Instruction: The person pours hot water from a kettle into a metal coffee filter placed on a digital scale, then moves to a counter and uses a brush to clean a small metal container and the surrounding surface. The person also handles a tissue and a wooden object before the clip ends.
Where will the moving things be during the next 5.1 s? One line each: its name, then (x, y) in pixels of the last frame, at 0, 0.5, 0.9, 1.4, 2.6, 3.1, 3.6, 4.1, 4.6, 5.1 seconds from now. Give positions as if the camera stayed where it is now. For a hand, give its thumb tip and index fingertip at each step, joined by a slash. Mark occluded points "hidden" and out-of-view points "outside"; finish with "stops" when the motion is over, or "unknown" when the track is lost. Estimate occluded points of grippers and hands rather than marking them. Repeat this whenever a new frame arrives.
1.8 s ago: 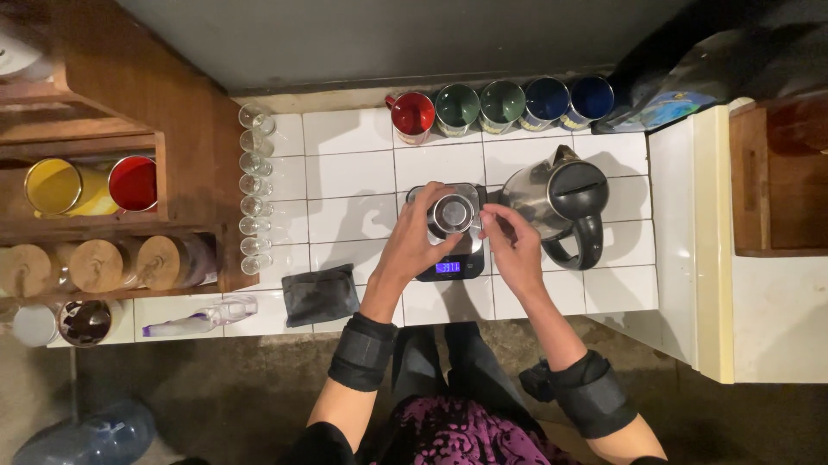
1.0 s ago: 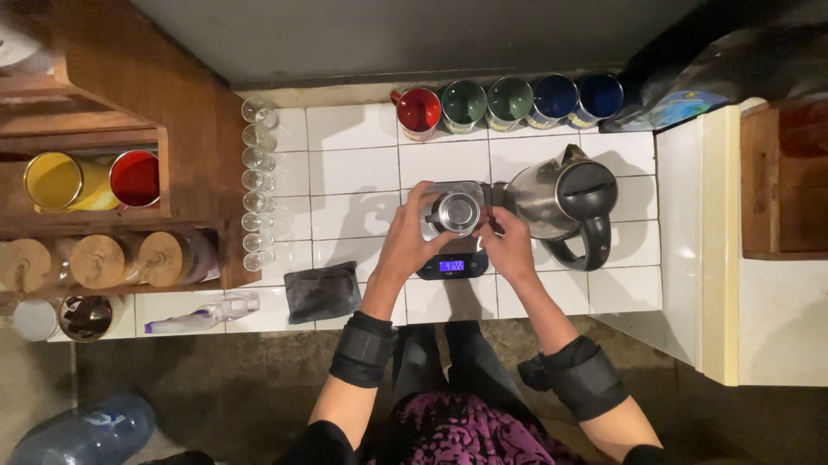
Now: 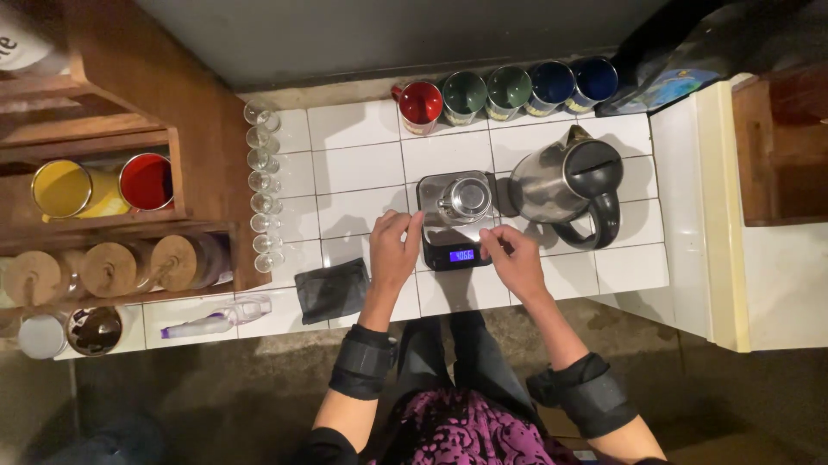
left hand: (420, 216)/(412, 229) (422, 259)/(419, 257) (459, 291)/(449, 297) (552, 306)/(541, 304) outside outside outside outside outside outside
right hand: (483, 234)/(483, 248) (458, 272)/(458, 274) (489, 300)/(489, 291) (575, 320)/(581, 308) outside outside outside outside outside outside

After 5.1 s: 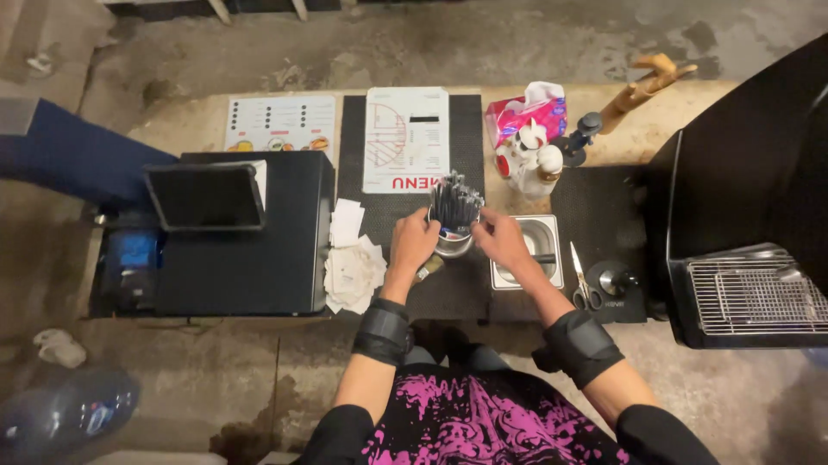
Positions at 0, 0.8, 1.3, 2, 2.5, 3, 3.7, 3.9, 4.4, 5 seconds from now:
metal cup of black straws: (454, 223) (398, 212) stops
wooden-handled brush: (426, 270) (426, 270) (426, 270) (424, 271) (458, 229) (467, 247) (486, 261) (492, 265) (488, 264) (487, 229)
left hand: (433, 220)/(430, 220) (372, 211)/(371, 211) (366, 204)/(362, 219) (417, 277)/(407, 274) (455, 238)/(456, 232) (461, 259)/(459, 256) (466, 289)/(464, 281) (413, 265)/(417, 277) (414, 268)/(410, 289) (421, 262)/(410, 287)
right hand: (476, 224)/(477, 214) (415, 207)/(423, 210) (413, 200)/(416, 188) (483, 268)/(490, 259) (490, 297)/(515, 272) (487, 308)/(512, 272) (471, 294)/(468, 285) (490, 274)/(489, 266) (484, 270)/(484, 259) (486, 238)/(485, 223)

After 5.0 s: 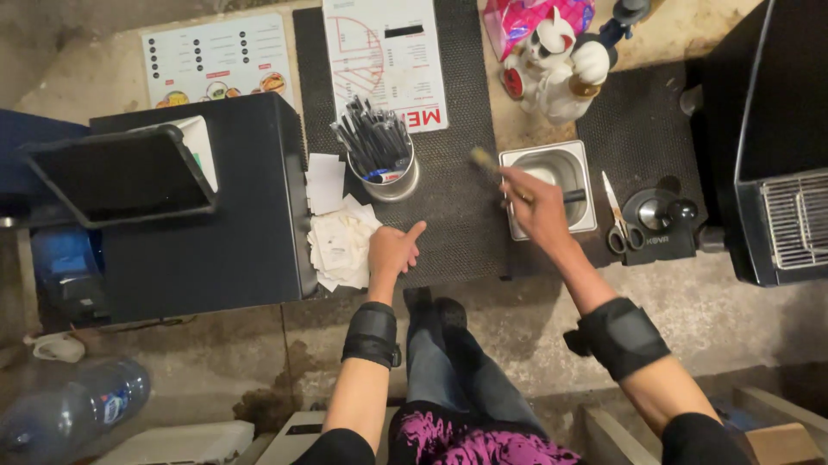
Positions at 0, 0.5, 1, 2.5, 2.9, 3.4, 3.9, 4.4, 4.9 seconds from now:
wooden-handled brush: (503, 174) (461, 216) (438, 221) (386, 269) (404, 239) (408, 249) (397, 295) (396, 308) (417, 303)
left hand: (424, 224)/(414, 254) (422, 221)/(412, 252) (400, 211)/(411, 252) (351, 264)/(345, 252) (350, 269)/(344, 260) (349, 271)/(343, 264) (353, 268)/(347, 261) (354, 267)/(347, 261) (359, 265)/(353, 259)
right hand: (504, 188)/(502, 168) (476, 225)/(468, 217) (452, 231)/(439, 224) (406, 280)/(397, 258) (425, 235)/(423, 218) (432, 248)/(429, 230) (424, 284)/(422, 275) (417, 303)/(413, 292) (437, 299)/(435, 292)

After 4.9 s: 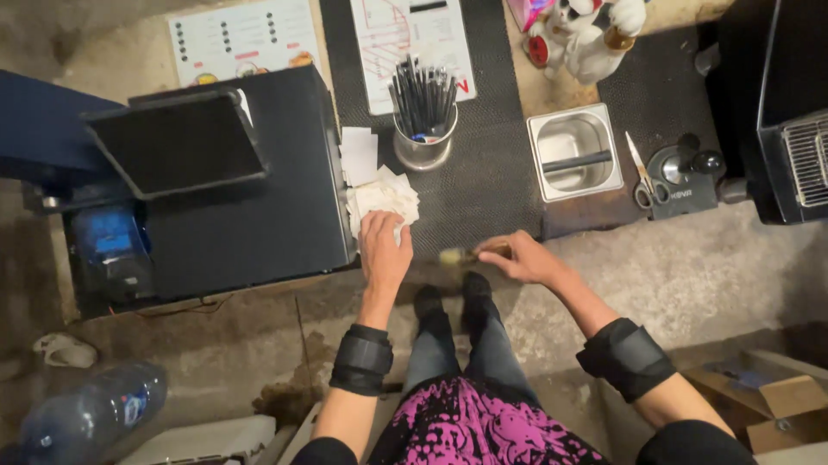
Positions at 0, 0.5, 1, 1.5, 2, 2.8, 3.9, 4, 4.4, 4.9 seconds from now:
wooden-handled brush: (472, 254) (486, 217) (498, 115) (504, 247) (499, 129) (516, 228) (544, 140) (540, 167) (551, 167) (559, 234)
left hand: (405, 228)/(399, 222) (427, 218)/(423, 213) (452, 220)/(447, 212) (444, 208)/(445, 208) (452, 209)/(448, 212) (459, 212)/(451, 212) (470, 193)/(458, 178) stops
right hand: (482, 257)/(478, 252) (497, 226)/(489, 216) (503, 128)/(496, 111) (514, 238)/(507, 236) (507, 139)/(496, 132) (531, 218)/(518, 215) (555, 156)/(542, 141) (554, 180)/(540, 168) (570, 161)/(558, 162) (566, 239)/(561, 236)

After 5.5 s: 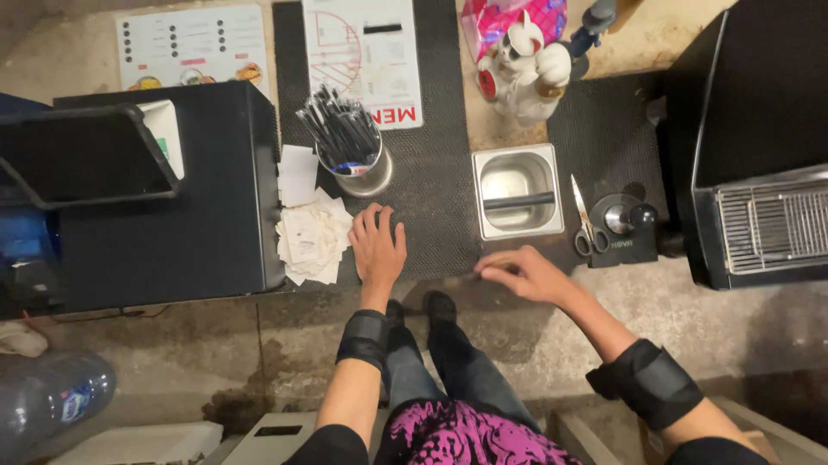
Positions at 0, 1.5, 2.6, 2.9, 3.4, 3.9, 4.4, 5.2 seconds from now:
wooden-handled brush: (475, 275) (459, 254) (518, 286) (556, 266) (511, 295) (501, 312) (522, 292) (532, 261)
left hand: (401, 226)/(389, 210) (400, 225)/(387, 210) (402, 225)/(390, 211) (403, 227)/(390, 214) (403, 228)/(390, 214) (402, 228)/(389, 214) (417, 243)/(413, 228) (552, 279)/(547, 255)
right hand: (485, 274)/(478, 269) (465, 250)/(462, 250) (529, 296)/(518, 288) (549, 284)/(549, 265) (512, 304)/(505, 292) (498, 310)/(499, 303) (524, 304)/(526, 287) (556, 299)/(571, 271)

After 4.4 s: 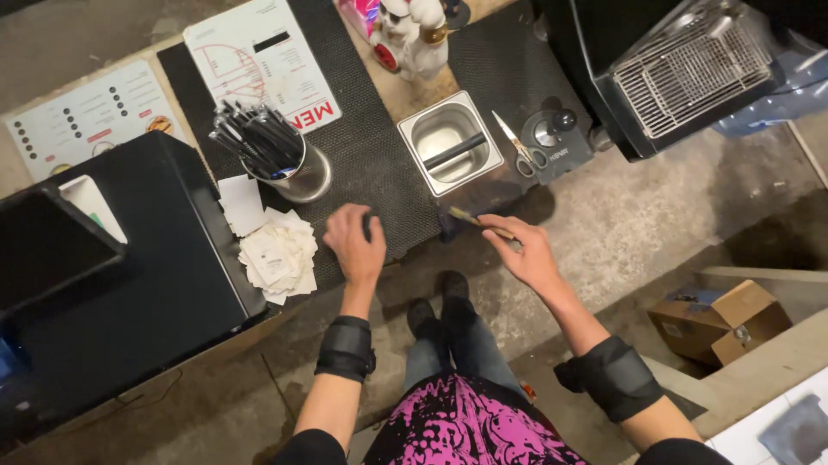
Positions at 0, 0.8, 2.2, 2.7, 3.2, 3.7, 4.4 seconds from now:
wooden-handled brush: (481, 223) (479, 194) (505, 105) (511, 116) (527, 148) (487, 133) (545, 119)
scissors: (520, 147) (520, 147) (585, 147) (583, 149) (575, 158) (519, 130) (532, 119)
coffee tamper with black handle: (556, 125) (556, 125) (556, 125) (556, 125) (556, 125) (556, 125) (577, 160)
left hand: (375, 220)/(365, 208) (503, 202)/(490, 183) (513, 114)/(513, 111) (522, 126)/(521, 122) (530, 147)/(527, 145) (483, 138)/(482, 135) (550, 129)/(547, 119)
right hand: (486, 233)/(483, 218) (511, 217)/(515, 187) (602, 159)/(605, 157) (595, 164)/(597, 163) (582, 174)/(585, 173) (525, 170)/(531, 151) (586, 152)/(596, 131)

